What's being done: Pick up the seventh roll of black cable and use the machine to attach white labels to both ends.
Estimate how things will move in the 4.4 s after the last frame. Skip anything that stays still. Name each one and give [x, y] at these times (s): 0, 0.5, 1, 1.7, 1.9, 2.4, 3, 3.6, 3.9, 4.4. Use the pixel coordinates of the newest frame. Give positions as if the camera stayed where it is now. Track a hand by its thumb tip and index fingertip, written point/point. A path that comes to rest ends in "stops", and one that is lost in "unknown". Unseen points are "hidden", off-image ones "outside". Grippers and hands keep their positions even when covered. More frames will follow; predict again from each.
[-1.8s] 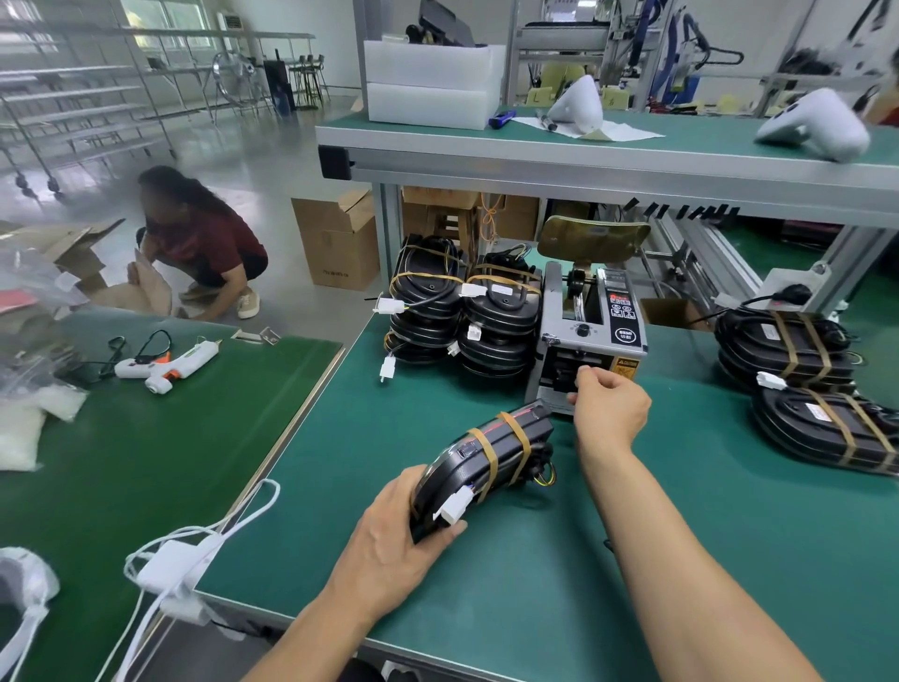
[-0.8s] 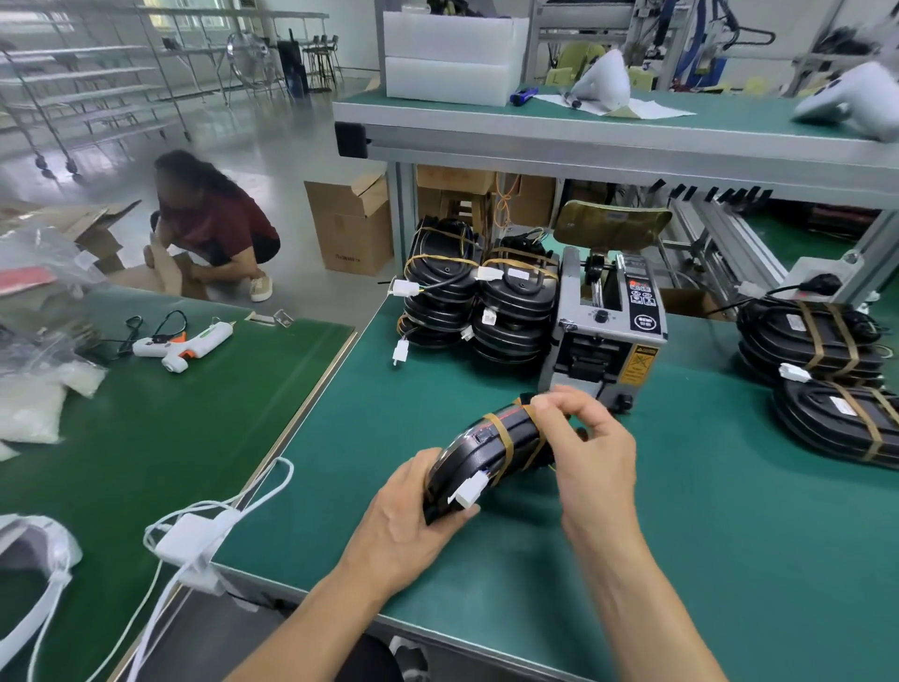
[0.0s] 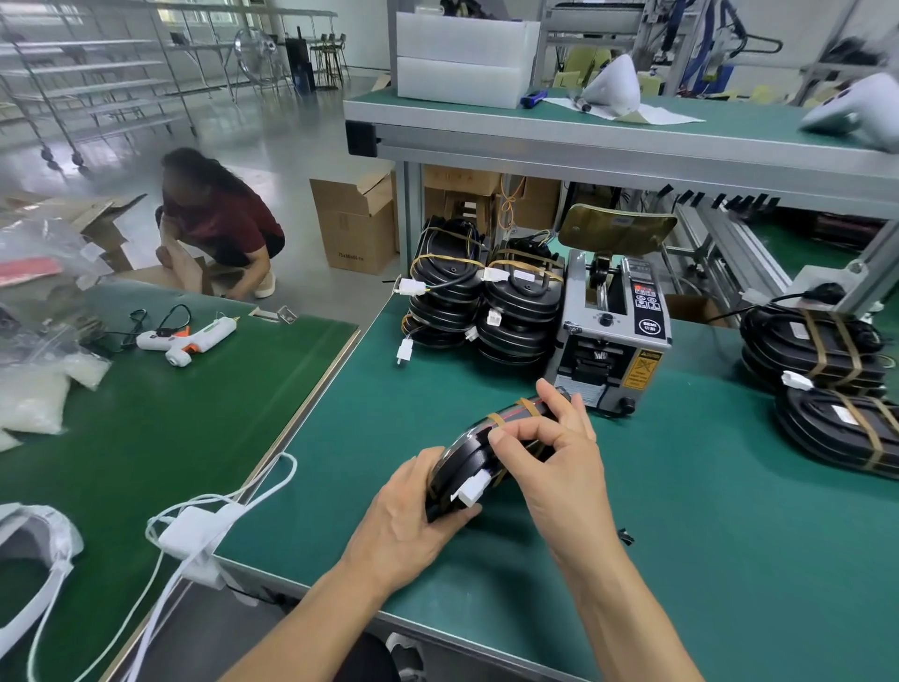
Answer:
right hand: [491, 435]/[489, 440] [491, 437]/[489, 443] [489, 439]/[486, 432] [497, 425]/[502, 425] [494, 421]/[510, 414] [522, 419]/[540, 393] [611, 366]/[601, 368] [602, 360]/[605, 359] stops

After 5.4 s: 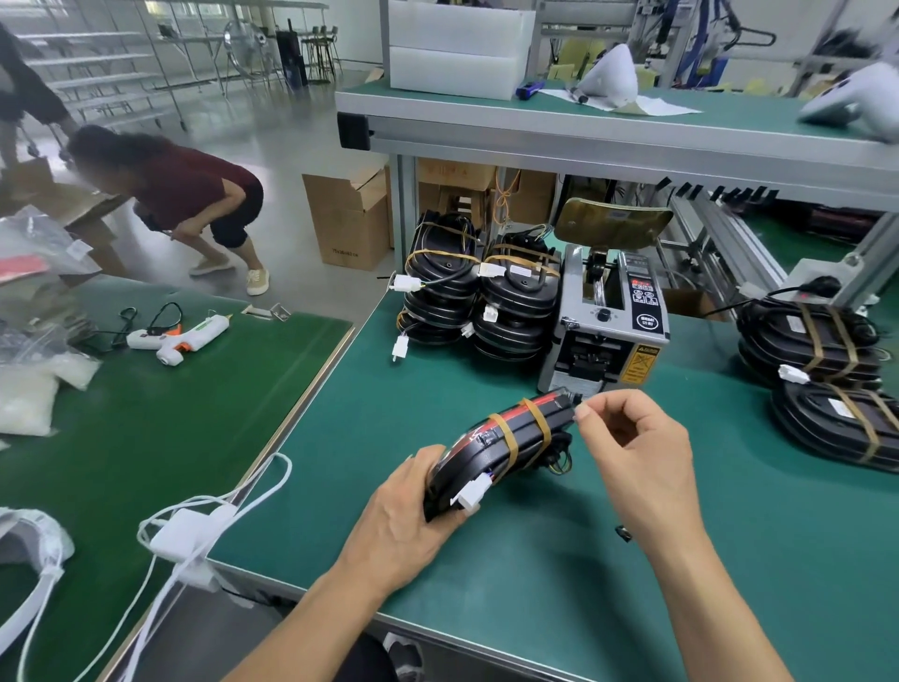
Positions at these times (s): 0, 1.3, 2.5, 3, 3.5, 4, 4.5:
right hand: [581, 413]/[583, 419] [582, 401]/[582, 398] [598, 398]/[586, 395] [590, 399]/[580, 371] [576, 397]/[567, 374] stops

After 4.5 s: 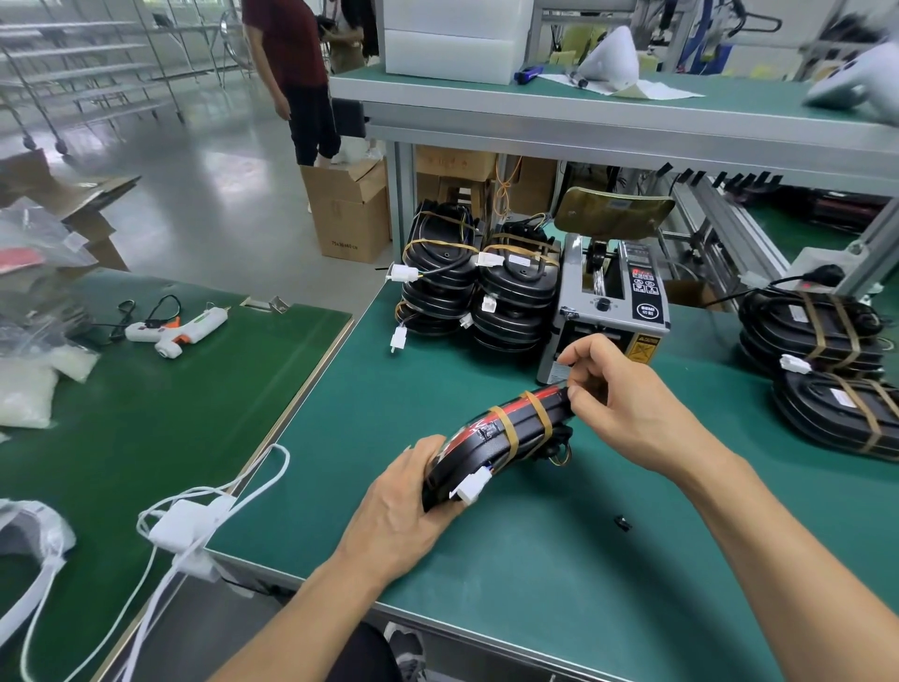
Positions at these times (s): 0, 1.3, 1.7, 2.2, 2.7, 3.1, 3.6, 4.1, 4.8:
black oval cable unit with red edge, rubber bands and white connector: [500, 442] [500, 441] [500, 442] [499, 441] [503, 444] [501, 451] [468, 443] [485, 432] [488, 438]
left hand: [471, 490]/[452, 457] [470, 492]/[452, 457] [472, 492]/[453, 459] [470, 493]/[453, 459] [477, 490]/[454, 463] [482, 518]/[466, 454] [465, 501]/[453, 435] [464, 484]/[448, 456] [461, 482]/[445, 449]
right hand: [573, 390]/[563, 369] [570, 390]/[561, 373] [567, 389]/[568, 369] [561, 392]/[549, 392] [583, 375]/[555, 399] [553, 391]/[546, 395] [459, 410]/[486, 377] [600, 377]/[598, 371] [595, 349]/[598, 349]

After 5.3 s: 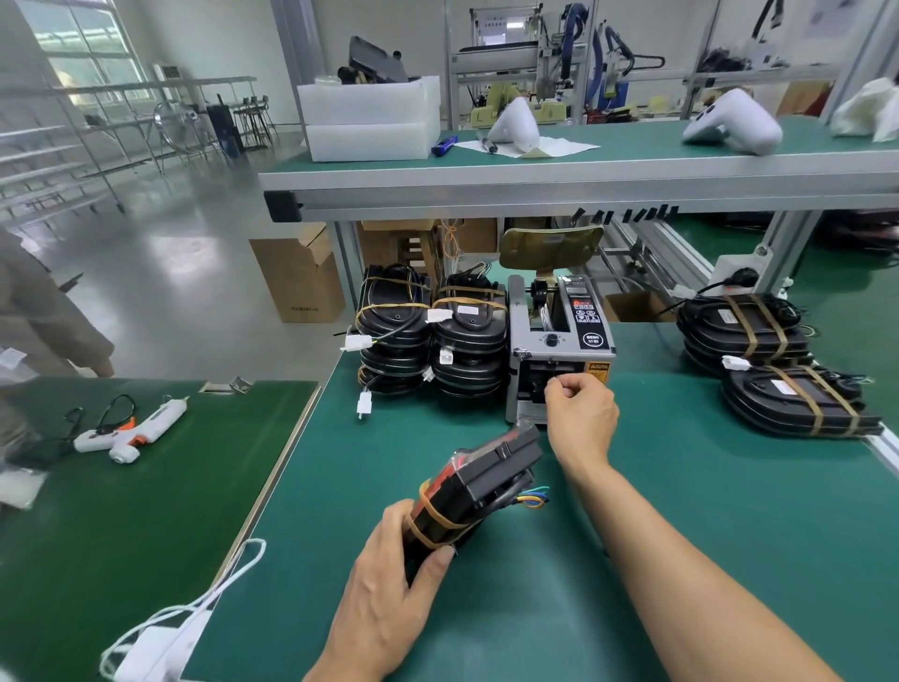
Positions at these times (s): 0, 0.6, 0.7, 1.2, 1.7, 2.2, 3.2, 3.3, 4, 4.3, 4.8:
right hand: [560, 386]/[552, 388] [572, 426]/[574, 433] [574, 428]/[578, 444] [536, 440]/[537, 448] [513, 440]/[520, 458] [507, 441]/[514, 459] [501, 433]/[516, 461] [506, 432]/[520, 467] [552, 431]/[556, 407] [505, 435]/[528, 409] [503, 417]/[525, 400]

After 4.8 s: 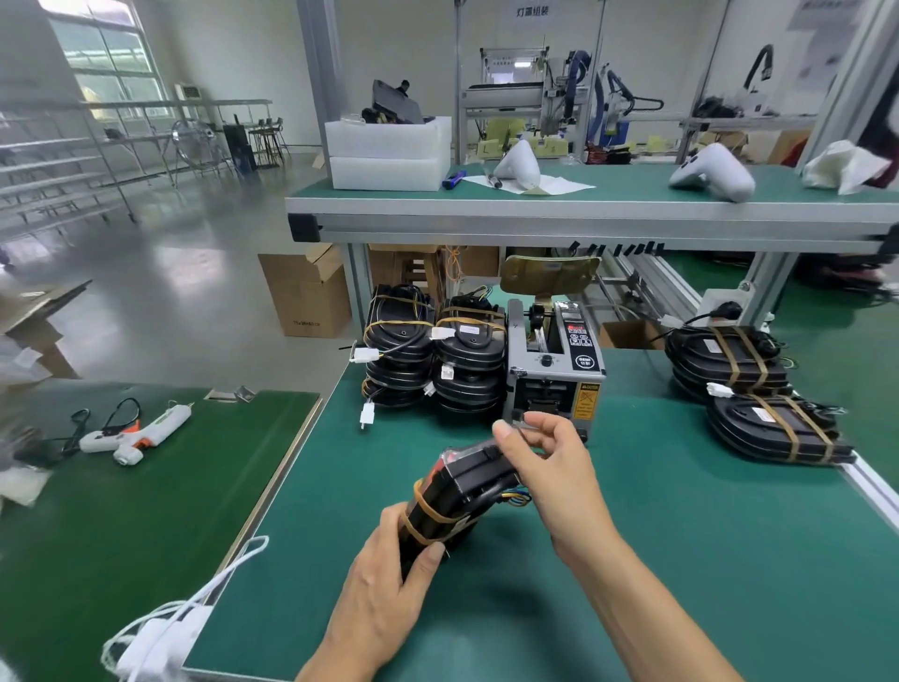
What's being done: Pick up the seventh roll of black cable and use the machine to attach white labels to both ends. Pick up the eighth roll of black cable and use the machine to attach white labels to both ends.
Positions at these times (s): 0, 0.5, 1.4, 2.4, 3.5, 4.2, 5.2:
black oval cable unit with red edge, rubber bands and white connector: [457, 491] [458, 492] [456, 482] [460, 470] stops
black oval cable unit with rubber bands and white connector: [777, 429] [777, 429] [777, 429] [777, 429] [777, 429] [783, 431] [521, 561]
left hand: [436, 544]/[423, 517] [434, 545]/[422, 518] [424, 473]/[435, 499] [423, 455]/[432, 501] [386, 504]/[398, 527] [388, 505]/[399, 528] [437, 560]/[439, 517]
right hand: [499, 427]/[520, 414] [483, 435]/[512, 414] [555, 509]/[570, 472] [687, 662]/[701, 593] [787, 416]/[844, 459] [791, 426]/[879, 480] [536, 559]/[497, 443]

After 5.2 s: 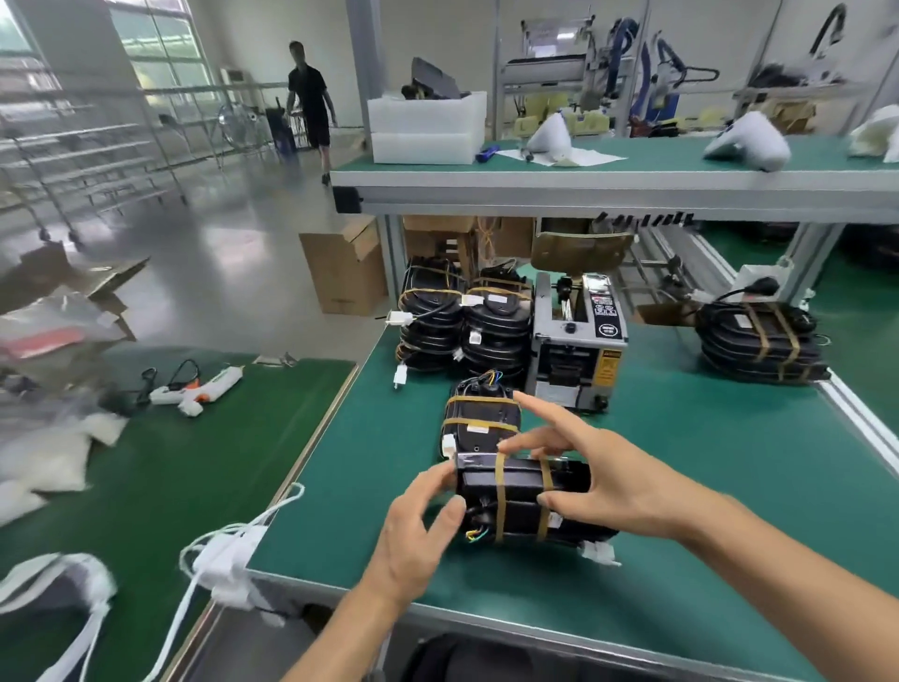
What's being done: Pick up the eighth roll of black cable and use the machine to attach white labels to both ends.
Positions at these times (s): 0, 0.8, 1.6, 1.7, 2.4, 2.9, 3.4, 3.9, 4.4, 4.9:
black oval cable unit with rubber bands and white connector: [535, 496] [521, 505] [514, 516] [514, 515] [514, 515] [516, 515] [518, 515] [521, 514] [524, 508] [529, 500]
left hand: [460, 493]/[463, 461] [483, 513]/[477, 493] [495, 531]/[483, 508] [496, 531]/[484, 508] [497, 530]/[483, 506] [495, 530]/[483, 508] [495, 531]/[483, 507] stops
right hand: [548, 494]/[516, 390] [538, 472]/[528, 425] [496, 488]/[498, 512] [496, 488]/[495, 506] [494, 490]/[496, 512] [491, 494]/[496, 510] [487, 497]/[498, 503] [489, 488]/[497, 481] [504, 469]/[501, 463] [586, 375]/[577, 371]

